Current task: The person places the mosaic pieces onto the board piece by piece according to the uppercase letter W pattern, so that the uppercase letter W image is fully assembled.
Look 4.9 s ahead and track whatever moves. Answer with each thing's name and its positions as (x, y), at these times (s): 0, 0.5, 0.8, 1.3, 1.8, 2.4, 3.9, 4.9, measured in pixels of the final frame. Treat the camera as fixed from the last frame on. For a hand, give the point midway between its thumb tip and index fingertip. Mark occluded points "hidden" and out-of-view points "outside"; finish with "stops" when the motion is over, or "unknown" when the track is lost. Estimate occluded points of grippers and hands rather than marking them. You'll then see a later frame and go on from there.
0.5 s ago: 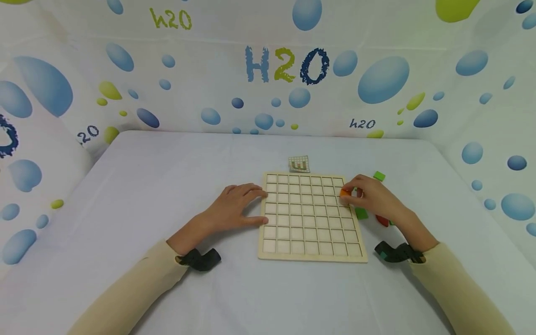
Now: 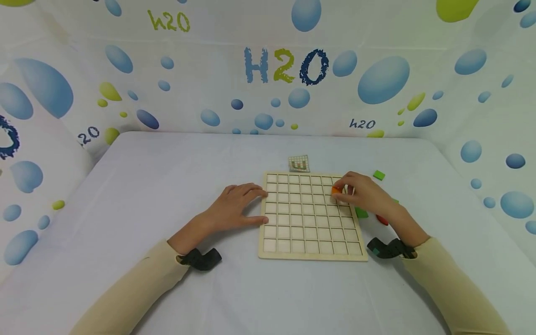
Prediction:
orange square mosaic tile: (336, 192) (329, 194) (326, 197) (319, 201) (318, 208) (313, 213) (294, 206) (283, 211)
left hand: (261, 208) (260, 208) (260, 209) (259, 212) (262, 217) (263, 220) (264, 207) (259, 212)
right hand: (327, 194) (320, 197) (316, 201) (310, 207) (308, 213) (303, 219) (284, 210) (272, 214)

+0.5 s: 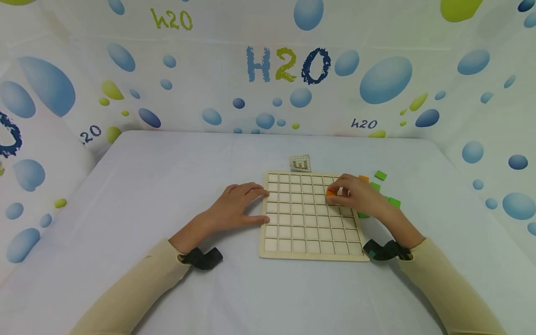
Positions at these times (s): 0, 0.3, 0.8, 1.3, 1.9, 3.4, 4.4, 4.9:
orange square mosaic tile: (331, 194) (327, 197) (320, 201) (319, 207) (314, 213) (295, 206) (284, 210) (285, 214)
left hand: (262, 208) (261, 209) (260, 211) (263, 216) (265, 220) (265, 207) (260, 211) (261, 215)
right hand: (322, 197) (318, 200) (311, 206) (309, 212) (305, 218) (286, 209) (273, 213) (273, 217)

